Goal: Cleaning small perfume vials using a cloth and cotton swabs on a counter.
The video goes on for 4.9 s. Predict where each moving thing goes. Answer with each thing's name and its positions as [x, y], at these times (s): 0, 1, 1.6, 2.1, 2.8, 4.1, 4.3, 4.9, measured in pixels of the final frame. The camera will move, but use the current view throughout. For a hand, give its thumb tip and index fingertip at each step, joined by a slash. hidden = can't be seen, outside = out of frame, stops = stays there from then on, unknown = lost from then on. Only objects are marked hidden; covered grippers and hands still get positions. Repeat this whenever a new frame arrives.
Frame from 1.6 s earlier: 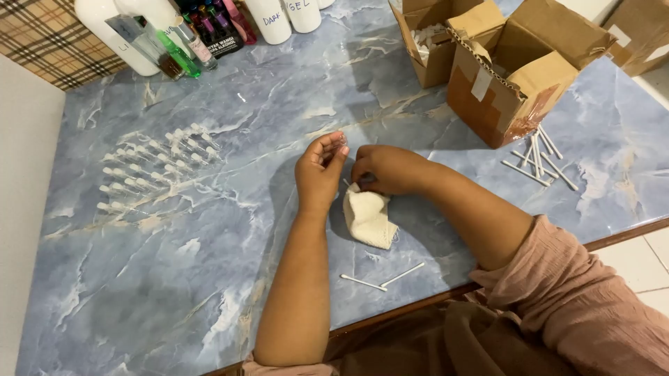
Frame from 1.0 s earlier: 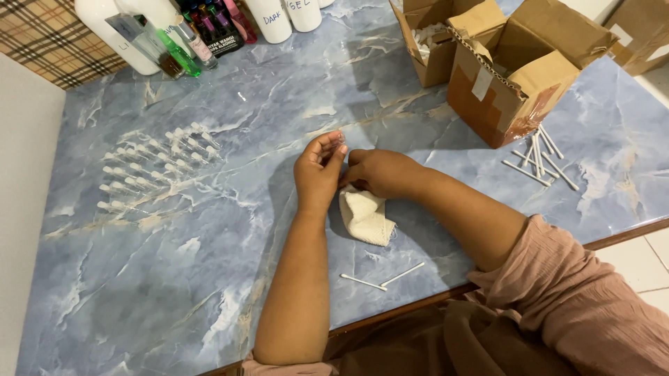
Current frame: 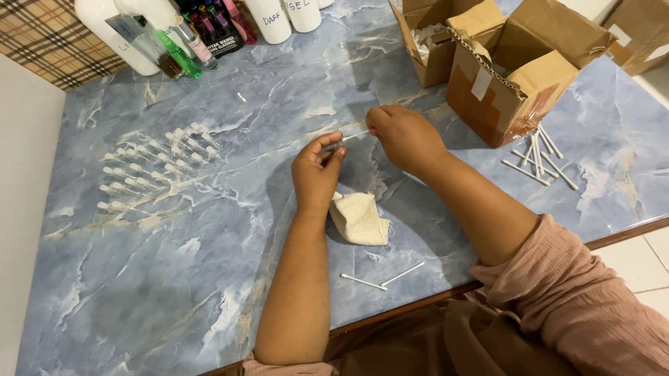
white cotton swab: [356, 135] [353, 148] [351, 148] stops
right hand: [373, 128]/[377, 128] [363, 142]/[367, 144] [365, 146]/[366, 146] [363, 142]/[365, 141] stops

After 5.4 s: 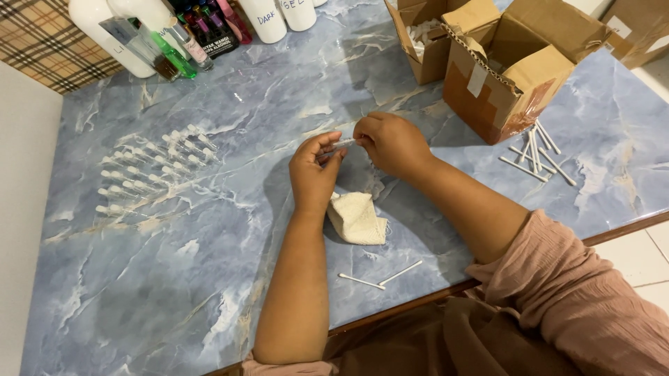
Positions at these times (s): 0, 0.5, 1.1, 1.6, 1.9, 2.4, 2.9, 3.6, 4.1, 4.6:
white cotton swab: [347, 143] [348, 144] [350, 144] [350, 141] [350, 139] [351, 138] [355, 136] [356, 182] [362, 185] [362, 185]
left hand: [344, 152]/[338, 133] [344, 152]/[339, 134] [342, 153]/[336, 134] [339, 152]/[333, 133] [341, 151]/[335, 133] [340, 150]/[334, 133] [339, 149]/[332, 131] [336, 148]/[331, 134] [336, 143]/[332, 129] [335, 147]/[329, 123]
right hand: [360, 139]/[362, 139] [361, 140]/[362, 139] [364, 140]/[365, 140] [365, 138]/[366, 137] [365, 135]/[367, 135] [368, 135]/[369, 136] [370, 134]/[370, 132] [362, 171]/[359, 168] [351, 169]/[343, 145] [346, 166]/[339, 143]

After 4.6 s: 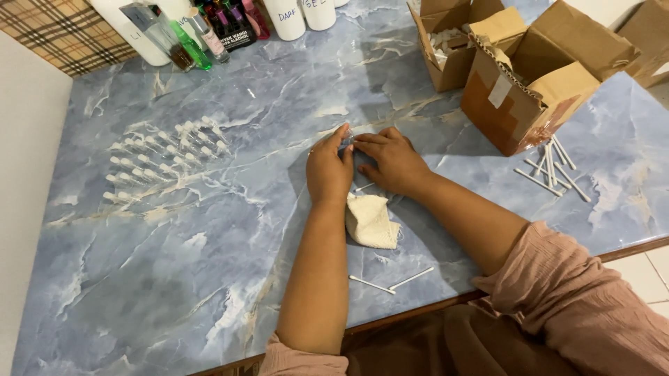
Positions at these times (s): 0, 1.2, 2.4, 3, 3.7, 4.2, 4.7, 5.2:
left hand: [351, 148]/[347, 123] [361, 174]/[323, 129] [417, 52]/outside [442, 27]/[440, 19] [438, 35]/[440, 34] [441, 41]/[438, 29] [421, 14]/outside [369, 154]/[364, 142]
right hand: [361, 167]/[355, 144] [369, 177]/[361, 149] outside [476, 30]/[476, 21] [465, 47]/[466, 49] [462, 1]/outside [440, 5]/[441, 12] [373, 151]/[367, 145]

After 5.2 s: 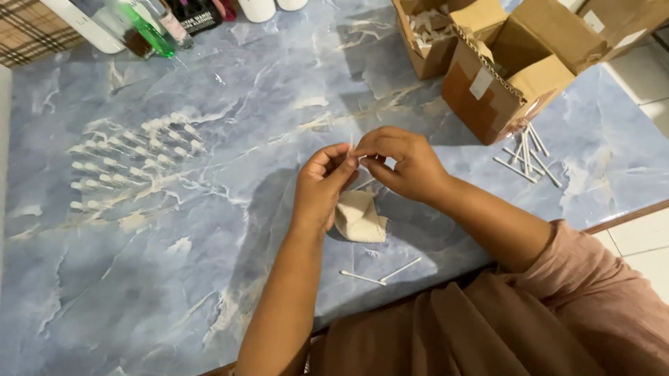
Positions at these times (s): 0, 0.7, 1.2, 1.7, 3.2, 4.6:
white cotton swab: [364, 185] [355, 192] [367, 167] [362, 161] stops
white vial stopper with wand: [352, 149] [332, 154] [334, 155] [332, 158] [337, 162] [340, 162]
left hand: [354, 158]/[348, 145] [335, 162]/[337, 150] [336, 161]/[338, 151] [335, 161]/[337, 151] [342, 164]/[342, 155] [343, 165]/[343, 155]
right hand: [359, 159]/[353, 154] [366, 184]/[365, 180] [369, 163]/[373, 161] [367, 159]/[360, 148] [362, 159]/[362, 160] [364, 161]/[361, 160]

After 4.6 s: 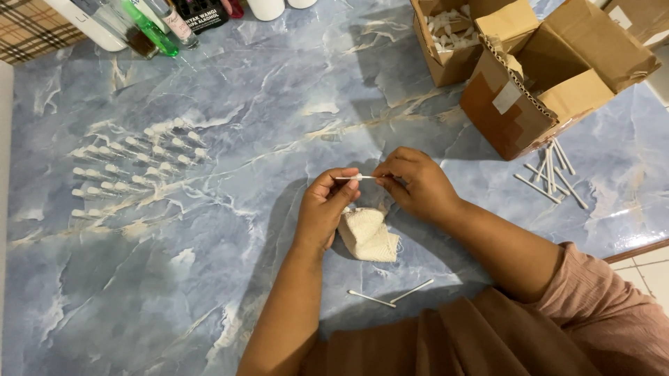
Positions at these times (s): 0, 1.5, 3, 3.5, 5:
cream cloth: [368, 235] [366, 232] [387, 203] [389, 202] [385, 196]
white vial stopper with wand: [351, 178] [321, 163] [366, 182] [369, 181] [368, 176]
left hand: [355, 182]/[355, 170] [325, 169]/[326, 155] [366, 187]/[365, 184] [369, 189]/[364, 185] [365, 184]/[363, 171]
right hand: [377, 178]/[374, 177] [360, 226]/[361, 221] [375, 185]/[376, 181] [378, 181]/[381, 179] [376, 169]/[376, 168]

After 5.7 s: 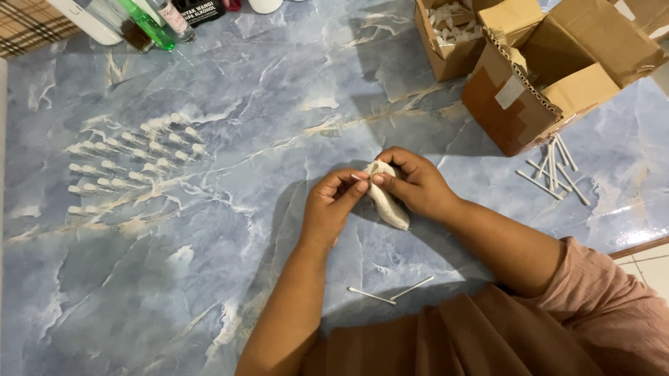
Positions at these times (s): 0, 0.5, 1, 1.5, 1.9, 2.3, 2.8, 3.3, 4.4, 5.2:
cream cloth: [387, 198] [376, 228] [374, 213] stops
white vial stopper with wand: [361, 176] [345, 169] [344, 161] [351, 104] [345, 123] stops
left hand: [368, 181]/[366, 173] [347, 171]/[346, 165] [347, 161]/[343, 157] [347, 146]/[330, 116] [344, 141]/[340, 130] [344, 148]/[343, 136] [345, 147]/[344, 141] [338, 137]/[343, 123] [344, 140]/[333, 118] [341, 139]/[340, 115]
right hand: [373, 177]/[372, 171] [352, 222]/[354, 205] [348, 167]/[347, 155] [354, 110]/[351, 100] [353, 122]/[345, 116] [352, 133]/[347, 126] [351, 136]/[348, 129] [348, 145]/[341, 113] [344, 141]/[341, 112] [342, 145]/[337, 112]

